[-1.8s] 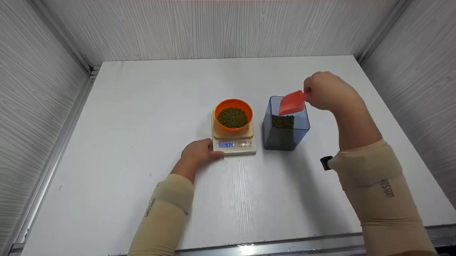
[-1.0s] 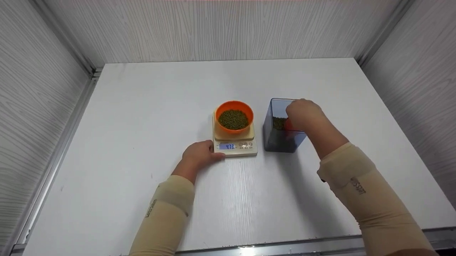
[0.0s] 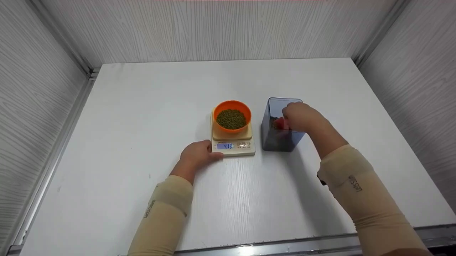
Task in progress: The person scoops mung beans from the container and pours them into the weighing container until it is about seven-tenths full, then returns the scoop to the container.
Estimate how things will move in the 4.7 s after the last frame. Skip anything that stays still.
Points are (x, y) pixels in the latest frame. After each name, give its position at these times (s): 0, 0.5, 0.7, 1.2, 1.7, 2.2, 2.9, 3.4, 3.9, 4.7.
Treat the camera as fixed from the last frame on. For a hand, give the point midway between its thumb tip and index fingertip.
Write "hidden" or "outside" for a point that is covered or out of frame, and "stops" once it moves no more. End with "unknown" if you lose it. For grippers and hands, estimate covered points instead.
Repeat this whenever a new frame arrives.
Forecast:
red plastic scoop: (281, 124) (277, 123) (276, 124) (278, 123) (279, 121) (281, 121) (285, 120) (288, 118) (289, 117) (275, 106)
right hand: (285, 118) (280, 119) (279, 120) (281, 119) (284, 116) (289, 116) (296, 115) (301, 114) (301, 115) (288, 105)

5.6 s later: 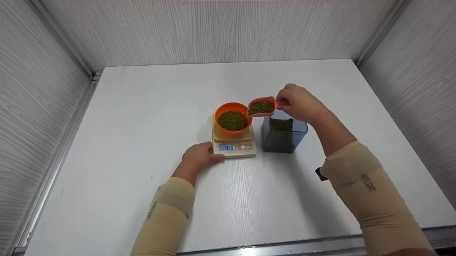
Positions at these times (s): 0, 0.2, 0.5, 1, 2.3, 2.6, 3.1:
red plastic scoop: (263, 107) (262, 106) (263, 106) (259, 105) (247, 106) stops
right hand: (275, 103) (274, 102) (274, 102) (270, 102) (258, 102) stops

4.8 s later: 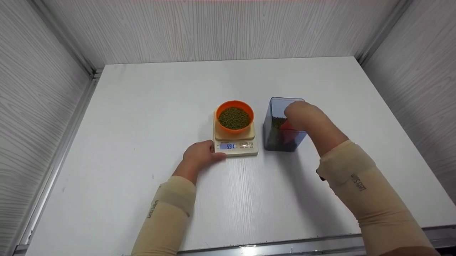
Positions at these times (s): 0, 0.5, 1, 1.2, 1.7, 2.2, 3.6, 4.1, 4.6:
red plastic scoop: (288, 129) (282, 125) (276, 123) (276, 124) (277, 125) (279, 122) (287, 117) (289, 112) (285, 105)
right hand: (290, 119) (286, 120) (279, 119) (278, 120) (280, 120) (283, 117) (299, 113) (300, 112) (297, 104)

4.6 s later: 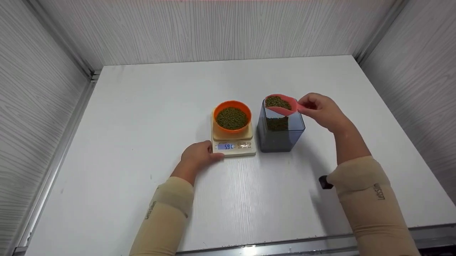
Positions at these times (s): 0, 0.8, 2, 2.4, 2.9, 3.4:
red plastic scoop: (283, 105) (259, 106) (250, 104) stops
right hand: (294, 104) (272, 101) (261, 99) stops

